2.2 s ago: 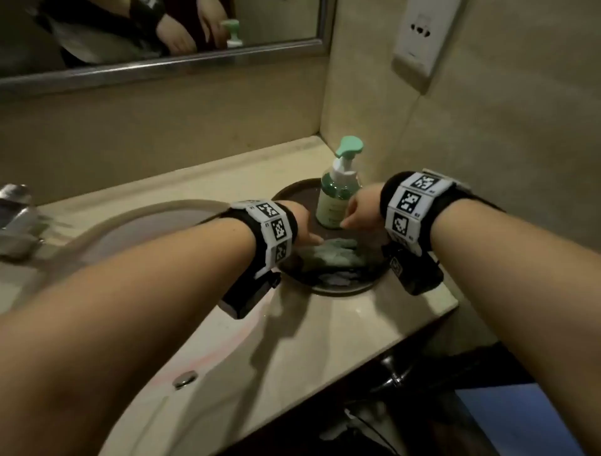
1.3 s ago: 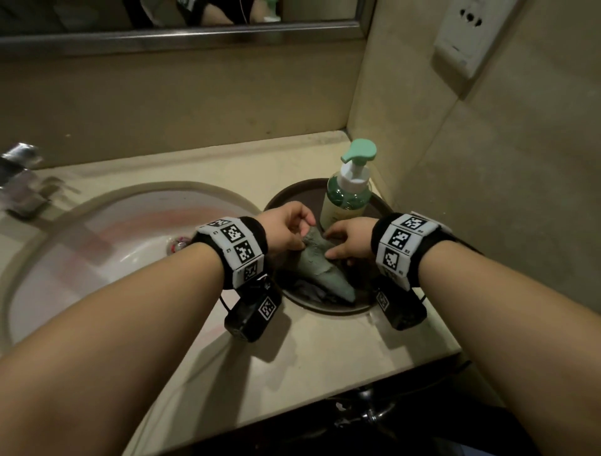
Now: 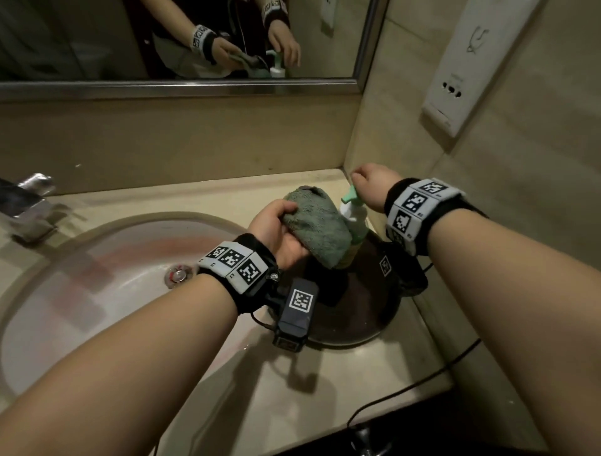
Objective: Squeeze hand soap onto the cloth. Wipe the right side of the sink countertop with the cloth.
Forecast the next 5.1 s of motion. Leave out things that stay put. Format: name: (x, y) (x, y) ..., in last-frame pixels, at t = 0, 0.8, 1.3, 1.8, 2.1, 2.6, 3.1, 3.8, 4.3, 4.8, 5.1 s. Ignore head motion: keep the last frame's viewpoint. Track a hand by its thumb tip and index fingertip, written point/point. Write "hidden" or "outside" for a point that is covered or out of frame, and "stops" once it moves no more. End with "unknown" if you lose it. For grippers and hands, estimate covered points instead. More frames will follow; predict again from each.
gray-green cleaning cloth: (318, 226) (328, 214) (322, 220) (283, 211) (226, 222) (169, 237) (168, 251) (158, 221) (155, 207) (168, 207) (152, 194)
left hand: (301, 205)/(322, 203) (312, 196)/(340, 196) (303, 202)/(332, 201) (253, 184)/(292, 183) (196, 182)/(241, 186) (137, 200)/(178, 208) (123, 201)/(169, 216) (127, 184)/(185, 189) (125, 172)/(182, 180) (143, 170)/(202, 179) (126, 145)/(186, 162)
right hand: (353, 171)/(353, 176) (354, 187)/(352, 188) (353, 185)/(353, 185) (306, 141)/(312, 155) (223, 169)/(239, 179) (186, 175)/(185, 183) (215, 196)/(210, 224) (170, 205)/(163, 202) (176, 181)/(168, 179) (168, 156)/(162, 157) (187, 213)/(178, 211)

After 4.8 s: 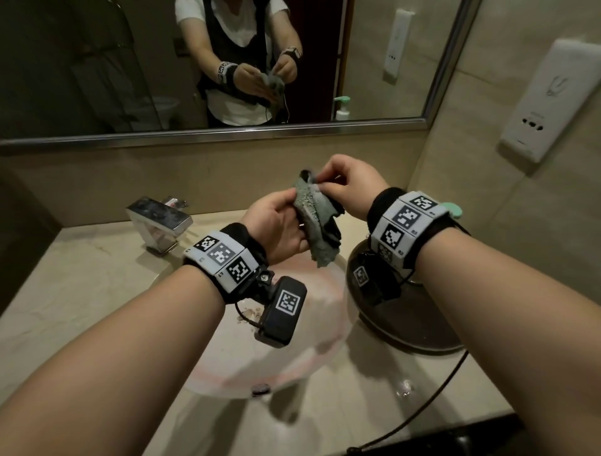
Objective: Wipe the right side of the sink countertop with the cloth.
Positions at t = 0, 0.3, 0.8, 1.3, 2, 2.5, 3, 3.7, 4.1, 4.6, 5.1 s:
gray-green cleaning cloth: (318, 217) (309, 207) (335, 209) (316, 224) (311, 202) (351, 199) (429, 167) (424, 183) (390, 194) (378, 200) (387, 199)
left hand: (297, 190)/(333, 198) (288, 173)/(330, 184) (309, 175)/(343, 183) (318, 177)/(322, 194) (314, 169)/(324, 172) (352, 148)/(365, 153) (410, 133)/(419, 124) (412, 164)/(416, 152) (379, 189)/(373, 175) (374, 230)/(355, 205) (373, 234)/(356, 206)
right hand: (312, 181)/(318, 180) (319, 224)/(324, 221) (353, 191)/(358, 189) (327, 187)/(325, 197) (348, 183)/(346, 164) (371, 179)/(362, 162) (432, 132)/(429, 133) (427, 166)/(426, 168) (399, 180)/(396, 171) (378, 204)/(373, 197) (393, 212)/(388, 207)

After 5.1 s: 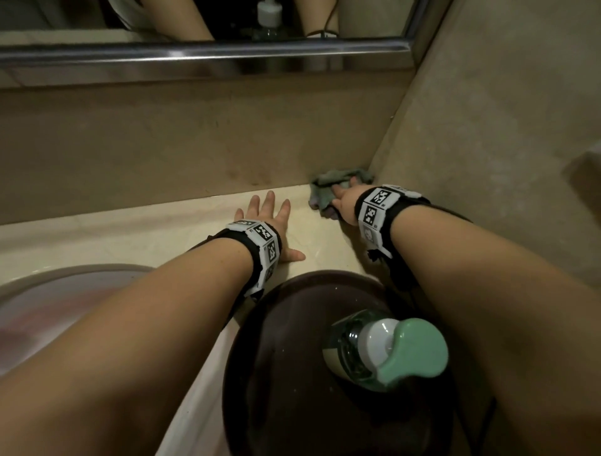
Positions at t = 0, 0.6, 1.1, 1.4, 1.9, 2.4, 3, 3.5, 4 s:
gray-green cleaning cloth: (333, 190) (348, 229) (332, 193) (330, 191) (300, 199) (328, 192) (347, 233) (335, 194) (311, 196)
right hand: (340, 215)/(335, 200) (359, 249)/(348, 225) (340, 219)/(332, 193) (336, 212)/(330, 187) (302, 220)/(291, 193) (333, 208)/(332, 192) (361, 261)/(344, 233) (344, 216)/(335, 185) (316, 219)/(310, 190)

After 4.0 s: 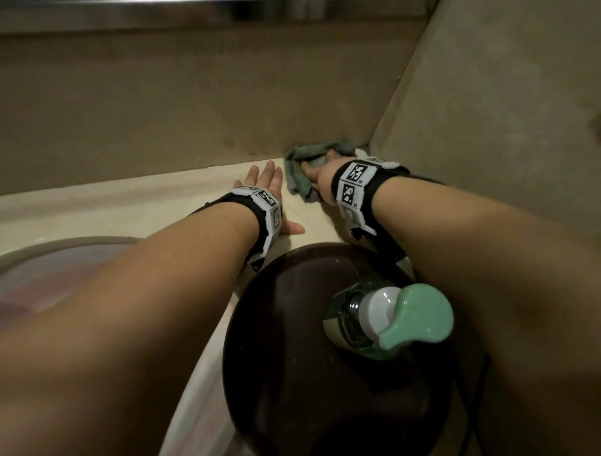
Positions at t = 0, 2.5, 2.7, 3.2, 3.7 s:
gray-green cleaning cloth: (312, 166) (335, 180) (337, 200) (321, 168) (309, 179)
right hand: (316, 191)/(311, 160) (343, 199)/(333, 177) (344, 215)/(334, 191) (334, 191)/(317, 168) (316, 192)/(311, 173)

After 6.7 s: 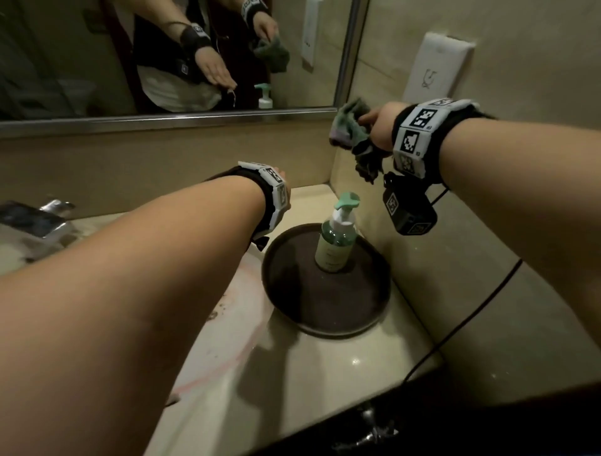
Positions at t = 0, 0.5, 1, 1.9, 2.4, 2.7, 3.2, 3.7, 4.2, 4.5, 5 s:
gray-green cleaning cloth: hidden (421, 266) (379, 360) (394, 322) (403, 357) (384, 368) (396, 329) (401, 338) (400, 369) (379, 379) (412, 355)

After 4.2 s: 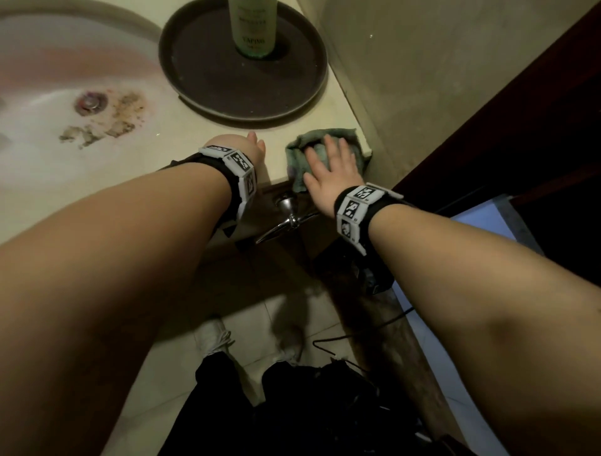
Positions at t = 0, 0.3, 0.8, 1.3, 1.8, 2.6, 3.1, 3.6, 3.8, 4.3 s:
gray-green cleaning cloth: (320, 156) (297, 165) (337, 145) (324, 112) (311, 156) (331, 129) (322, 110) (302, 155) (312, 150) (326, 117)
left hand: (248, 195)/(258, 137) (250, 182)/(256, 135) (247, 197)/(258, 136) (247, 192)/(259, 135) (249, 192)/(258, 137) (248, 197)/(258, 140) (250, 194)/(258, 137) (252, 184)/(257, 138) (254, 190)/(257, 138) (255, 191)/(258, 136)
right hand: (305, 172)/(307, 146) (283, 180)/(281, 153) (331, 156)/(330, 131) (316, 127)/(319, 104) (298, 176)/(300, 146) (319, 139)/(326, 119) (311, 121)/(319, 101) (285, 171)/(289, 143) (299, 164)/(302, 140) (320, 130)/(321, 106)

